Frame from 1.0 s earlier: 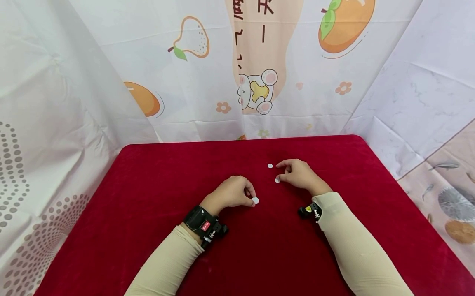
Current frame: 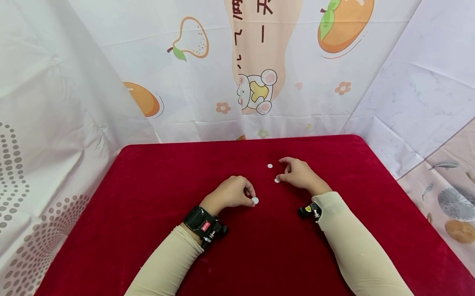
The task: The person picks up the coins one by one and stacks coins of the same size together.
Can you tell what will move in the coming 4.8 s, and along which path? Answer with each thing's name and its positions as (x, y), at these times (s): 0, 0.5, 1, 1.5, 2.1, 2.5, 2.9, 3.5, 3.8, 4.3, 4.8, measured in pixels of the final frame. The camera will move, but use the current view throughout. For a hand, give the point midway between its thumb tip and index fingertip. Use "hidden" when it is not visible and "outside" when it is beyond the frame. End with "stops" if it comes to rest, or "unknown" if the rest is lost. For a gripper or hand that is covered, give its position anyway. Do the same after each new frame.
small silver coin: (277, 180) (277, 180) (277, 181) (277, 181) (277, 182) (277, 181) (277, 182) (277, 182) (276, 184) (281, 189) (286, 192)
right hand: (277, 170) (276, 172) (275, 175) (275, 181) (276, 184) (275, 184) (275, 184) (276, 184) (274, 186) (280, 192) (285, 196)

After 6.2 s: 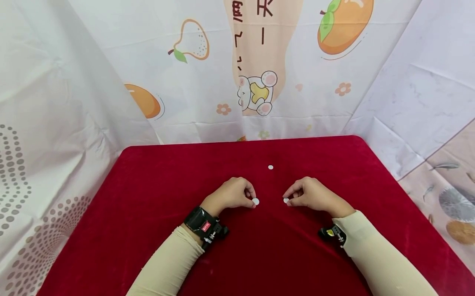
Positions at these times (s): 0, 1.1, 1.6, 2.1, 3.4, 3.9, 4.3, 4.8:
left hand: (253, 206) (253, 205) (253, 206) (253, 206) (255, 204) (260, 202) (263, 196) (267, 186)

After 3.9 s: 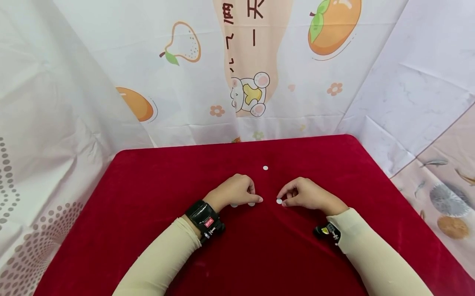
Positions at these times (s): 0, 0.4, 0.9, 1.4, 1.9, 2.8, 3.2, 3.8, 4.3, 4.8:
left hand: (255, 203) (258, 196) (261, 187) (263, 182) (264, 172) stops

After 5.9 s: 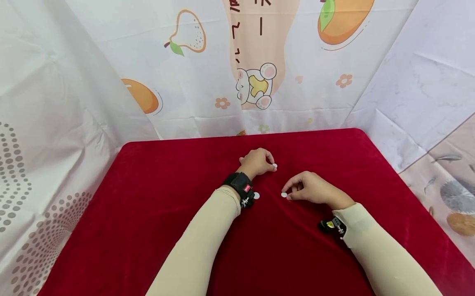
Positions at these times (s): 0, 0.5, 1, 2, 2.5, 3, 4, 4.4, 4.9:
small silver coin: (275, 165) (274, 165) (276, 172) (274, 182) (276, 184) (281, 188) (279, 192) (279, 193) (283, 193)
left hand: (273, 168) (273, 168) (275, 175) (273, 185) (275, 188) (280, 191) (278, 197) (277, 198) (281, 199)

